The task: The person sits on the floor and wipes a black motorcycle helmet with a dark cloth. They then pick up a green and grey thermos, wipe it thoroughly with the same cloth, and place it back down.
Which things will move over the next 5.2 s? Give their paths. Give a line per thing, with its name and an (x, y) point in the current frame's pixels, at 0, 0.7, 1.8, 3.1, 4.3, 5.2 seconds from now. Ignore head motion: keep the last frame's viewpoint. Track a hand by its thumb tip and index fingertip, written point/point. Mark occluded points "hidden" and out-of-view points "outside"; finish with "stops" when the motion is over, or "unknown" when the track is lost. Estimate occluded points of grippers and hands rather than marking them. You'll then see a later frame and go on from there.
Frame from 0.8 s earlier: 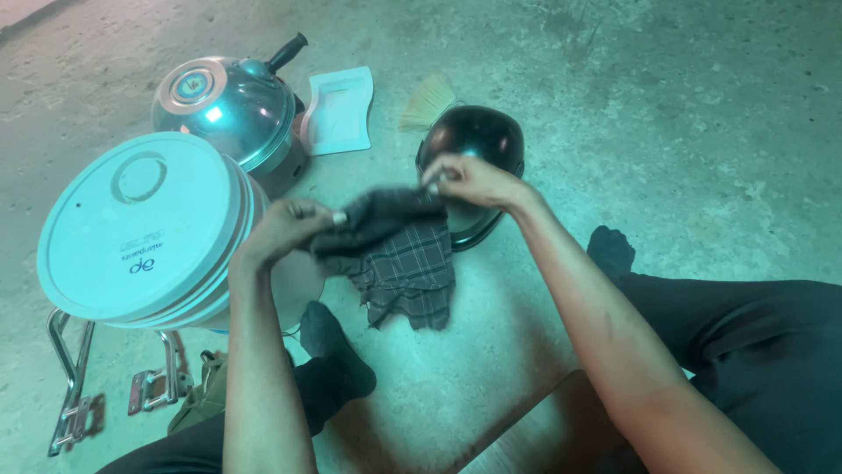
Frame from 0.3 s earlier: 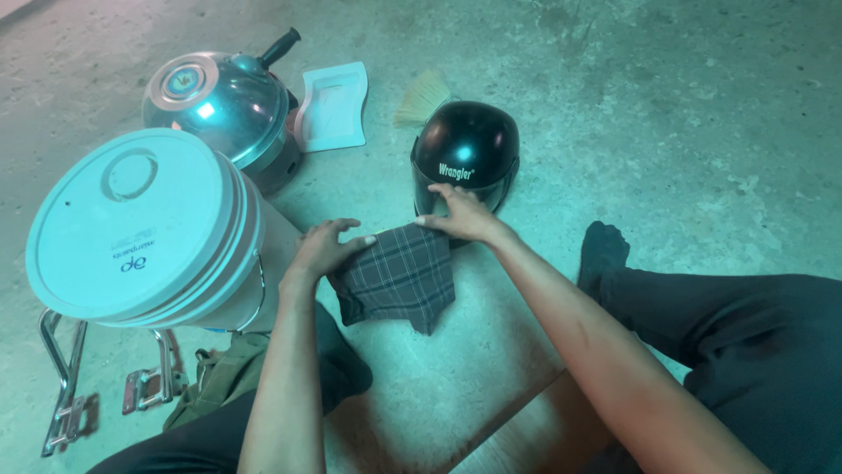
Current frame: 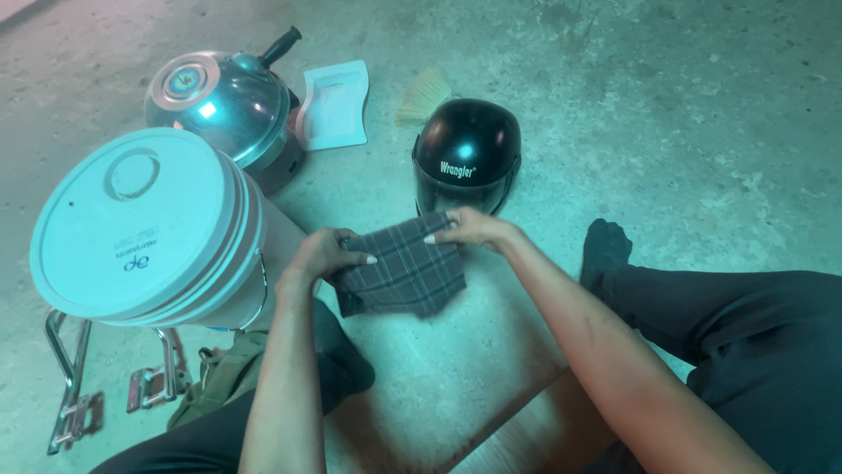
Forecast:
dark plaid cloth: (400, 267) (391, 197) (406, 191) (352, 191) (378, 214) (390, 226)
left hand: (372, 262)/(360, 244) (352, 195)/(341, 198) (304, 148)/(351, 170) (344, 198)/(334, 193) (375, 194)/(386, 205) (404, 277)/(373, 229)
right hand: (429, 244)/(429, 232) (421, 152)/(421, 133) (420, 172)/(404, 148) (389, 264)/(370, 203) (368, 247)/(359, 177) (393, 255)/(384, 219)

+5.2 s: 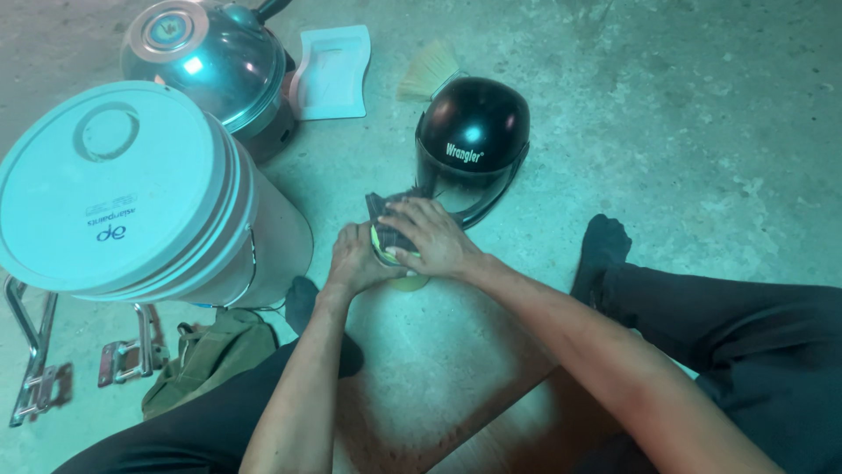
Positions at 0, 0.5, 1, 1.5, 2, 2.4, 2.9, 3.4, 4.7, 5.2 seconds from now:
dark plaid cloth: (392, 221) (396, 211) (378, 221) (382, 223) (373, 226) (376, 201) (463, 184) (410, 190) (439, 209) (410, 259)
green and grey thermos: (399, 261) (395, 262) (399, 238) (402, 234) (397, 234) (395, 251) (393, 243) (407, 244) (408, 262) (406, 241)
left hand: (402, 274)/(371, 221) (402, 253)/(376, 211) (401, 249)/(360, 217) (409, 254)/(367, 216) (398, 249)/(359, 218) (406, 257)/(359, 227) (403, 278)/(363, 224) (418, 280)/(372, 211) (416, 236)/(413, 200) (386, 218)/(374, 178)
right hand: (393, 252)/(385, 213) (378, 227)/(397, 188) (374, 238)/(372, 206) (385, 235)/(385, 208) (373, 242)/(378, 222) (370, 224)/(366, 197) (468, 155)/(463, 156) (409, 195)/(408, 180) (456, 194)/(457, 186) (411, 220)/(399, 226)

